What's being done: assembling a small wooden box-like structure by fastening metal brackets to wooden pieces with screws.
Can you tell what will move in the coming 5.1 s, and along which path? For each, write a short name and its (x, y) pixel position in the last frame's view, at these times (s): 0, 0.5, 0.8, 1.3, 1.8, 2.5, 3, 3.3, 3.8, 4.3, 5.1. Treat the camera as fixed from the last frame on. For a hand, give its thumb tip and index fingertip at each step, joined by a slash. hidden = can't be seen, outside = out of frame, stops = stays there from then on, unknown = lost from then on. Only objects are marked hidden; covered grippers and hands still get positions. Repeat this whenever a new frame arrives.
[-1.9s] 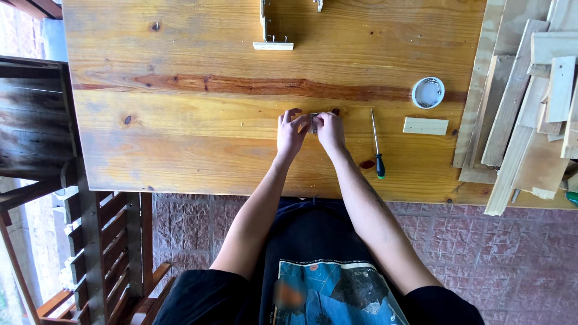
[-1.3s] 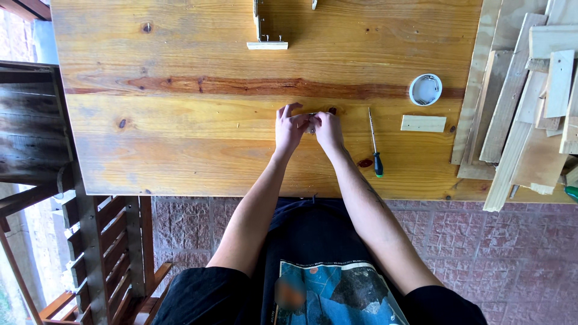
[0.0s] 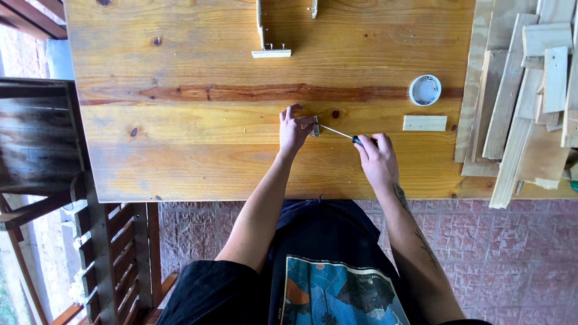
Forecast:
screwdriver with black and green handle: (352, 138) (350, 136) (349, 135) (330, 129) (326, 125) (323, 124) (321, 123) hidden hidden hidden (323, 121)
right hand: (355, 142)/(360, 137) (354, 140)/(359, 134) (353, 140)/(358, 133) (339, 139)/(338, 136) (332, 123)/(335, 125) (334, 124)/(334, 131) (333, 126)/(334, 129) (330, 126)/(329, 120) (329, 130)/(333, 128) (333, 124)/(333, 123) (335, 122)/(333, 114)

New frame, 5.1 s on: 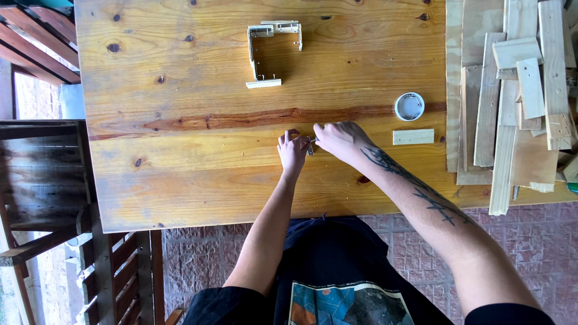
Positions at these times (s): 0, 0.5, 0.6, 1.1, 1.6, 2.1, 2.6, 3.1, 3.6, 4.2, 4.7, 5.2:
screwdriver with black and green handle: (314, 140) (315, 140) (316, 140) (317, 139) (317, 140) (317, 141) (324, 143) (326, 144) (372, 168) stops
small wooden block with metal bracket: (309, 146) (308, 148) (308, 147) (308, 147) (308, 147) (309, 147) (308, 146) (309, 147) (294, 151) (288, 153) stops
flat pale wooden slat: (413, 137) (413, 137) (413, 137) (413, 137) (413, 137) (413, 137) (413, 137) (413, 137) (413, 137) (413, 137) (395, 143) (327, 132)
left hand: (310, 145)/(307, 143) (309, 145)/(306, 144) (310, 145)/(306, 144) (309, 145)/(306, 143) (311, 145)/(306, 143) (310, 145)/(307, 143) (309, 145)/(307, 142) (310, 145)/(308, 142) (300, 152)/(300, 147) (320, 173)/(327, 167) (368, 158)/(384, 135) (309, 143)/(320, 122)
right hand: (325, 140)/(323, 133) (319, 142)/(318, 139) (320, 142)/(320, 139) (325, 141)/(328, 139) (320, 145)/(322, 141) (324, 138)/(325, 134) (331, 147)/(336, 141) (332, 145)/(334, 142) (375, 176)/(382, 172) (417, 156)/(426, 142) (401, 154)/(405, 140) (334, 140)/(333, 125)

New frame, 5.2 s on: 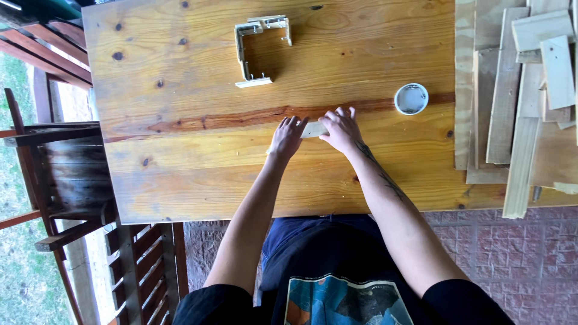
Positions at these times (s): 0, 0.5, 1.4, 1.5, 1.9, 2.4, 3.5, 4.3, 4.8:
small wooden block with metal bracket: (276, 151) (276, 151) (281, 136) (285, 133) (290, 132) (289, 133) (293, 131) stops
left hand: (299, 140)/(308, 119) (266, 142)/(268, 130) (281, 142)/(272, 130) (286, 138)/(278, 127) (291, 138)/(287, 125) (290, 140)/(284, 127) (290, 138)/(286, 126) stops
right hand: (322, 137)/(321, 122) (285, 140)/(292, 132) (301, 141)/(300, 134) (303, 138)/(303, 133) (304, 137)/(305, 134) (306, 139)/(305, 136) (309, 139)/(309, 134) stops

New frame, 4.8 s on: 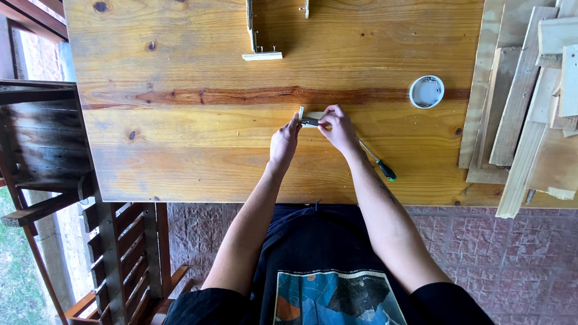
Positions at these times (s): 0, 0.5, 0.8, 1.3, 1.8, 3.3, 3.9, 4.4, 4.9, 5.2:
left hand: (301, 126)/(298, 114) (315, 146)/(315, 131) (311, 143)/(315, 122) (311, 141)/(315, 121) (311, 142)/(315, 120) (310, 138)/(316, 121) (310, 140)/(316, 119) (310, 137)/(315, 121) stops
right hand: (320, 126)/(320, 122) (320, 126)/(320, 121) (319, 125)/(320, 121) (320, 125)/(321, 121) (318, 125)/(321, 120) (321, 124)/(323, 121) (321, 123)/(322, 119) (336, 118)/(335, 110) (426, 98)/(424, 97) (424, 98)/(425, 98)

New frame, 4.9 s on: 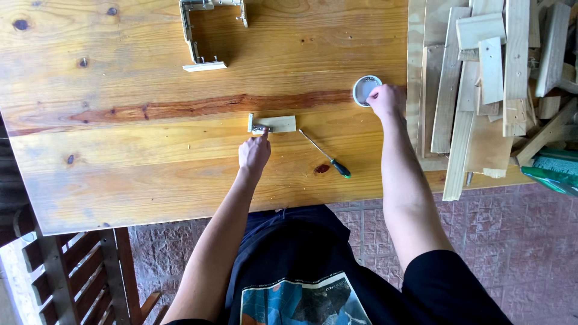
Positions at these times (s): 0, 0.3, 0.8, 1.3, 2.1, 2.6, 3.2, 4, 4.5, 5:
screwdriver with black and green handle: (329, 157) (329, 157) (329, 157) (329, 157) (329, 157) (329, 157) (329, 157) (299, 147) (295, 143) (274, 132)
left hand: (264, 141)/(268, 130) (265, 141)/(268, 128) (264, 140)/(267, 128) (265, 140)/(268, 127) (264, 141)/(266, 126) (269, 134)/(265, 129) (268, 130)/(271, 130) stops
right hand: (370, 97)/(368, 97) (368, 98)/(369, 97) (350, 100)/(351, 97) (274, 128)/(272, 125) (270, 129)/(270, 126) (269, 128)/(269, 128) (292, 140)/(302, 128) (305, 151)/(306, 142) (303, 149)/(302, 140) (290, 135)/(290, 133)

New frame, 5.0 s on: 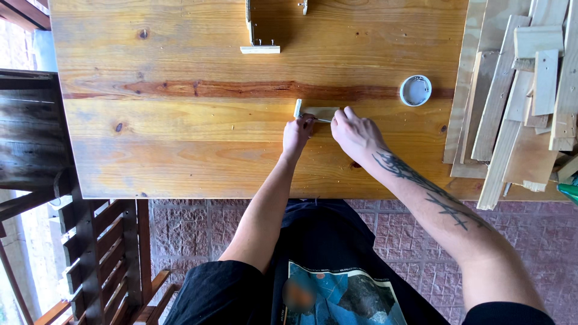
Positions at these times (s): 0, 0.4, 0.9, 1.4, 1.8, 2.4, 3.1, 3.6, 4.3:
screwdriver with black and green handle: (331, 122) (324, 121) (317, 120) (318, 121) (318, 122) (318, 119) (323, 118) (324, 120) (389, 137)
right hand: (343, 127)/(343, 125) (339, 125)/(340, 123) (331, 122)/(332, 123) (330, 127)/(329, 122) (329, 130)/(328, 122) (329, 127)/(332, 124) (331, 122)/(332, 114) (333, 124)/(334, 117) (381, 146)/(390, 144)

